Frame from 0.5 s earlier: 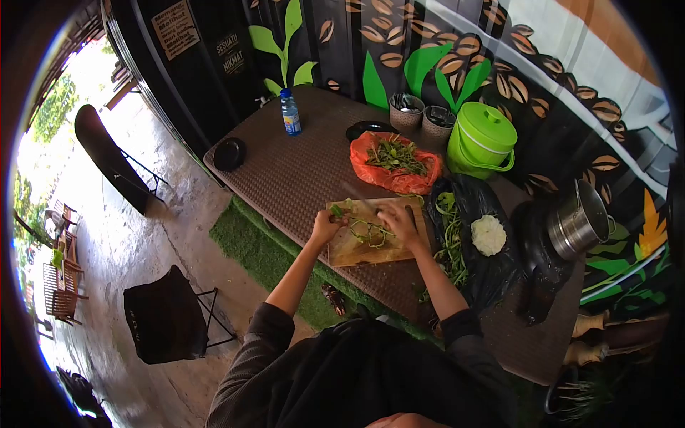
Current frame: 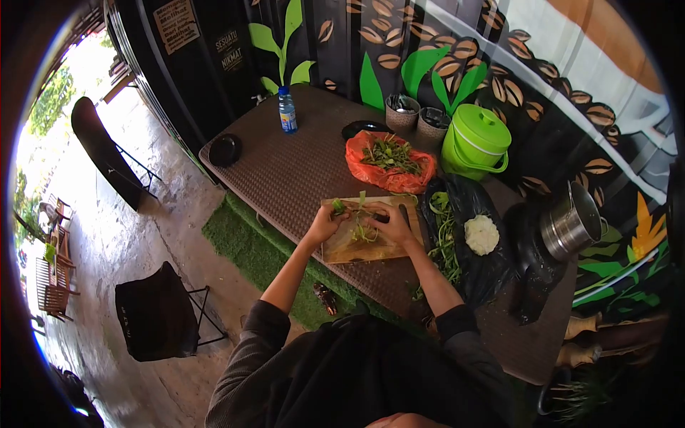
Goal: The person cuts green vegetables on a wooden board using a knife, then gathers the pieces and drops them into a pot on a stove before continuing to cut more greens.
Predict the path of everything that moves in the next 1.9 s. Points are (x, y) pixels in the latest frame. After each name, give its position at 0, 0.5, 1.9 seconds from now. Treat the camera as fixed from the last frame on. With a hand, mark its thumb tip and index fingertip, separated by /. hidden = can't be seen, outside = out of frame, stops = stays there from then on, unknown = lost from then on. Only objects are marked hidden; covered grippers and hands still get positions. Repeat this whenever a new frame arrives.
right hand: (364, 220)/(364, 202) (365, 211)/(366, 209) (370, 229)/(374, 223)

